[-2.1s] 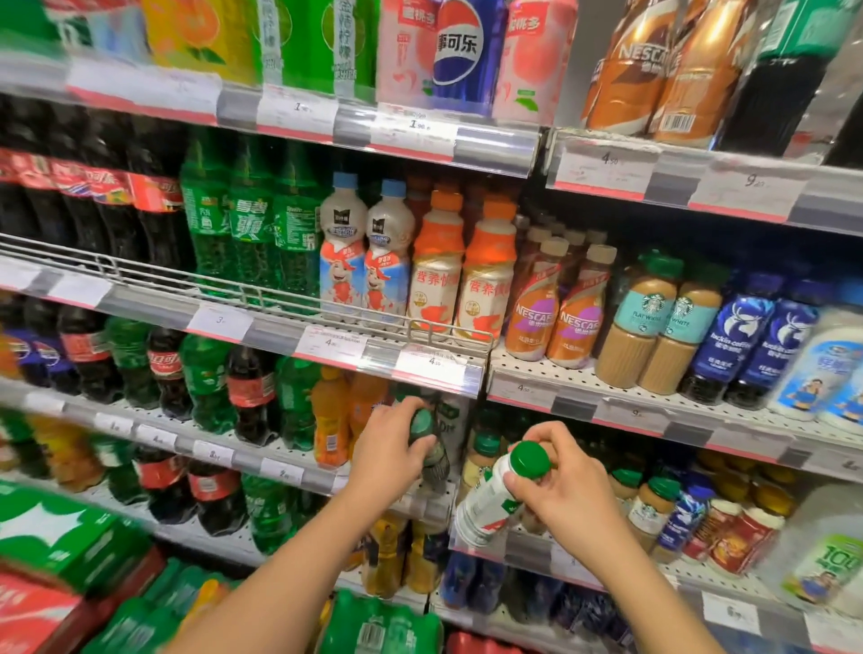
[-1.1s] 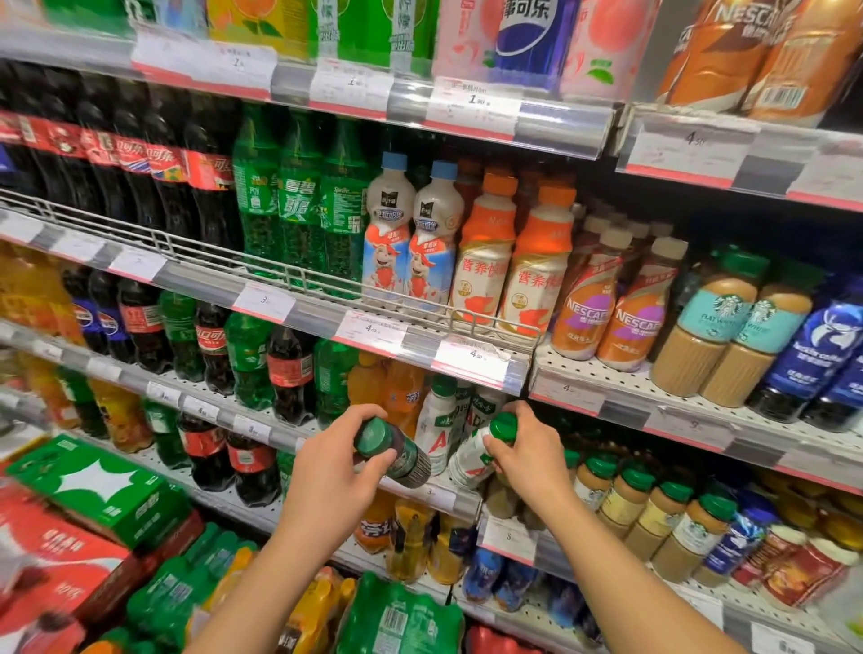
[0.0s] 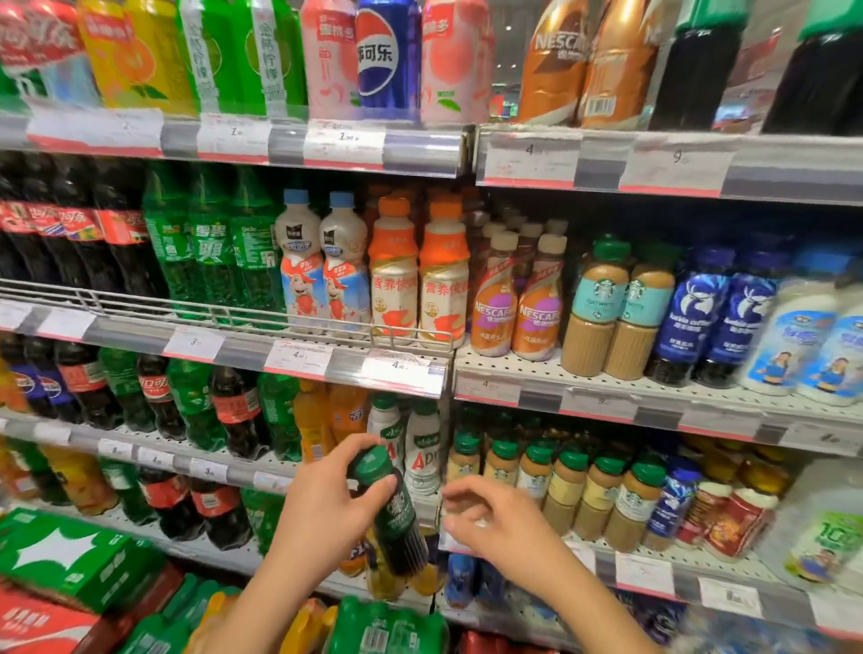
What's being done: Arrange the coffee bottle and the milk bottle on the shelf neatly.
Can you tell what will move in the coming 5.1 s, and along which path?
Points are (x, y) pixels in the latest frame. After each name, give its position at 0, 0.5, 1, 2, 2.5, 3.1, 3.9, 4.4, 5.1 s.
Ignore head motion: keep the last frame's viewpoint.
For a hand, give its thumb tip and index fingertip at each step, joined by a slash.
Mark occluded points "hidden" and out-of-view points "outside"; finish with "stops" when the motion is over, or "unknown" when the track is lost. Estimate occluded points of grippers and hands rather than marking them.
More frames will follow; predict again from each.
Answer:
dark Starbucks coffee bottle with green cap: (392, 510) (645, 499) outside (783, 31) (784, 28) (743, 54) stops
left hand: (396, 478)/(389, 447) (669, 428)/(661, 374) (720, 262)/(725, 172) (654, 289)/(687, 187) (662, 287)/(694, 181) (704, 196)/(720, 131) outside outside outside
right hand: (440, 518)/(438, 487) (629, 528)/(639, 474) outside outside (787, 88)/(839, 70) outside outside outside outside

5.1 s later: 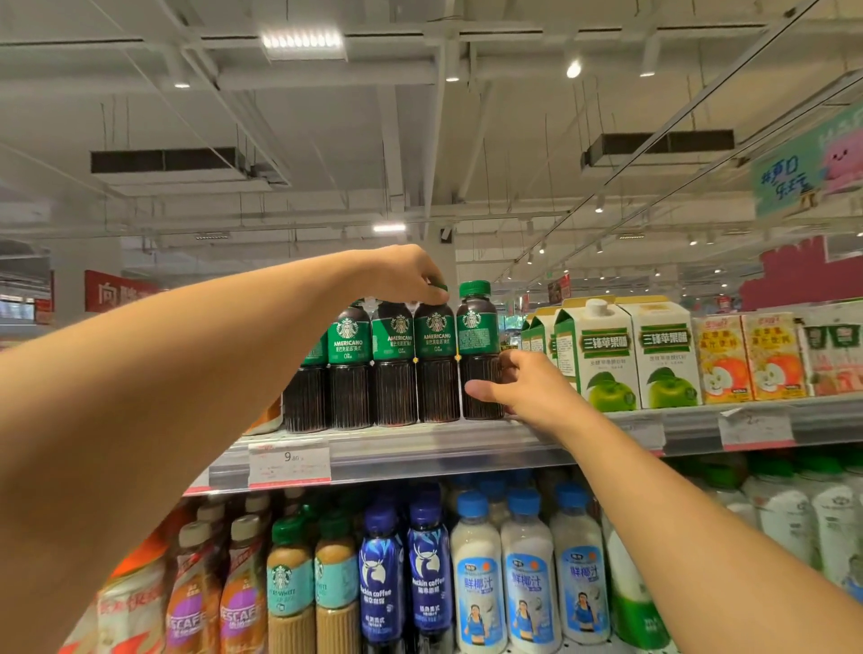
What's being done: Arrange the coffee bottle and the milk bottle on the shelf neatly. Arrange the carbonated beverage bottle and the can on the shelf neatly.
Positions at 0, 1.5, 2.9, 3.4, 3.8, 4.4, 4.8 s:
left hand: (447, 295)/(441, 294) outside outside outside unknown
right hand: (460, 383)/(483, 356) (483, 449)/(494, 407) outside outside unknown

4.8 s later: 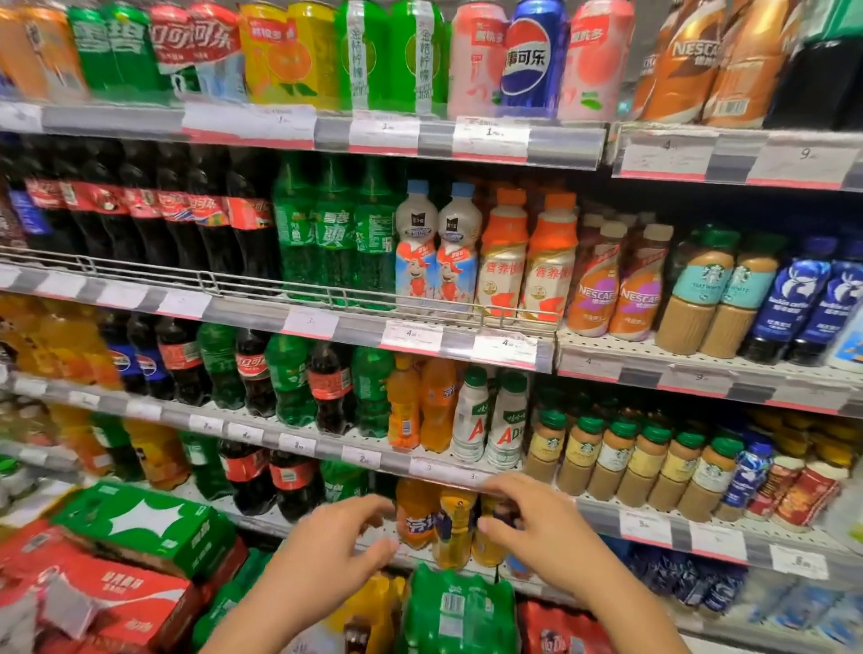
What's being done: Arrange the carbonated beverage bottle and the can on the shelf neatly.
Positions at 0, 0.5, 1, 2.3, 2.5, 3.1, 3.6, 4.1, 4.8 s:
orange juice bottle with yellow cap: (405, 403) (405, 403) (403, 409) (102, 646) outside outside outside outside outside
left hand: (404, 534)/(404, 501) (287, 508)/(301, 480) (259, 521)/(271, 486) outside/(87, 608) outside outside outside outside outside
right hand: (478, 517)/(474, 480) (386, 398)/(405, 367) (383, 391)/(402, 392) outside/(21, 641) outside outside outside outside outside

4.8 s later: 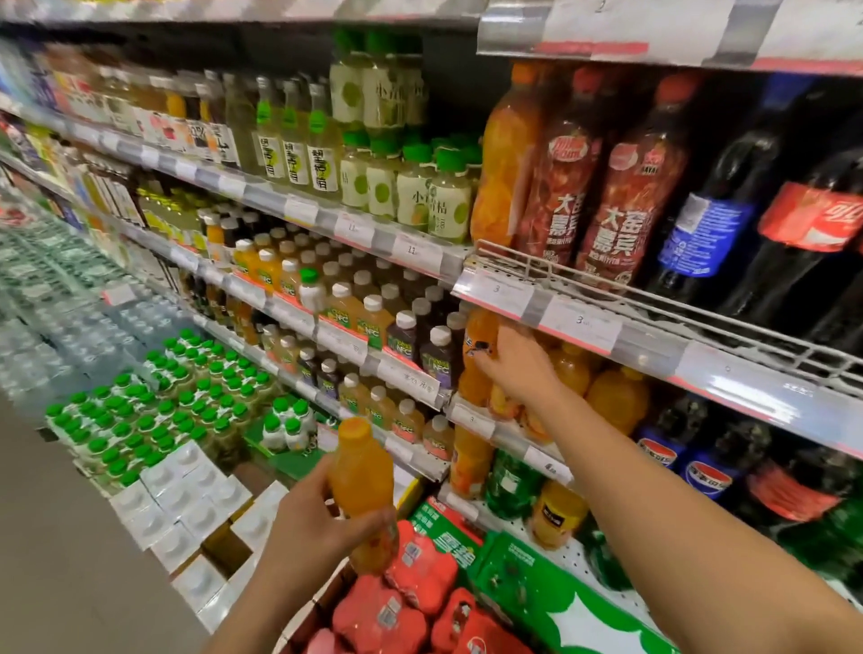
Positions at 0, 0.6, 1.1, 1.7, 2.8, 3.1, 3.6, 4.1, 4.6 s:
orange juice bottle with yellow cap: (363, 494) (360, 465) (434, 383) (471, 351) (478, 347) (472, 363) (472, 363) hidden hidden
orange Fanta soda bottle: (479, 356) (471, 359) (545, 441) (629, 517) (635, 538) (685, 610) outside hidden hidden
left hand: (394, 518)/(370, 464) (379, 469)/(353, 423) (452, 396)/(435, 358) (494, 360)/(467, 324) (500, 371)/(486, 347) (564, 473)/(571, 462) outside outside outside
right hand: (478, 352)/(491, 353) (455, 335)/(472, 337) (557, 425)/(565, 411) (657, 507)/(660, 491) (663, 519)/(676, 517) (719, 592)/(734, 594) outside unknown

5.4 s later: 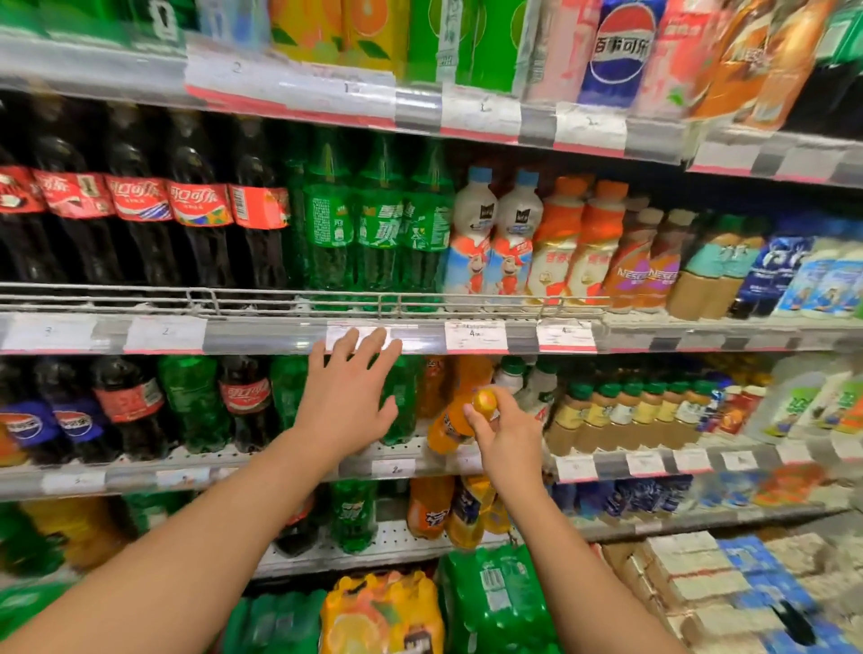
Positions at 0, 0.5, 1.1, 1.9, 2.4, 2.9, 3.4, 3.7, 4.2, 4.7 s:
orange Fanta soda bottle: (460, 421) (447, 406) (435, 404) stops
left hand: (392, 399)/(393, 344) (395, 393)/(398, 347) (392, 397)/(394, 346) (389, 398)/(393, 345) (388, 397)/(398, 339) (409, 406)/(406, 390) (310, 411)/(314, 382) (367, 205)/(386, 146) (444, 151)/(452, 87) (430, 156)/(446, 96)
right hand: (470, 404)/(478, 399) (455, 368)/(471, 377) (449, 366)/(462, 383) (446, 386)/(462, 392) (458, 421)/(447, 400) (474, 400)/(462, 379) (393, 380)/(380, 356) (459, 169)/(451, 149) (626, 21)/outside (601, 31)/outside

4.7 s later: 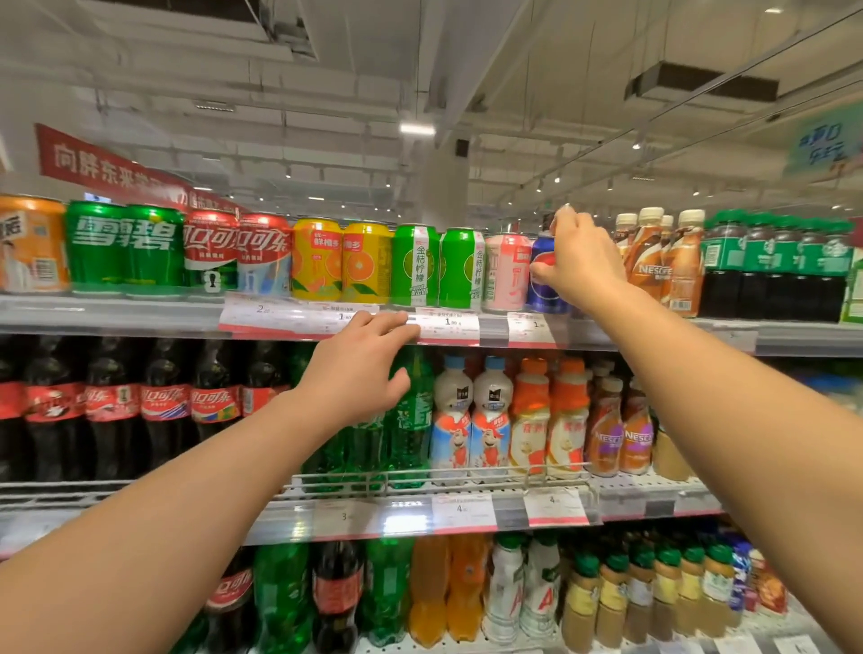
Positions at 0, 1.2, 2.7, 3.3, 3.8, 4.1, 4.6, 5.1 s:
blue Pepsi can: (546, 274) (446, 365) (68, 348) (38, 335) (19, 336) outside outside outside
left hand: (406, 364)/(418, 319) (361, 478)/(365, 465) outside outside outside outside outside outside
right hand: (532, 266)/(558, 231) (452, 371)/(471, 296) outside outside outside outside outside outside

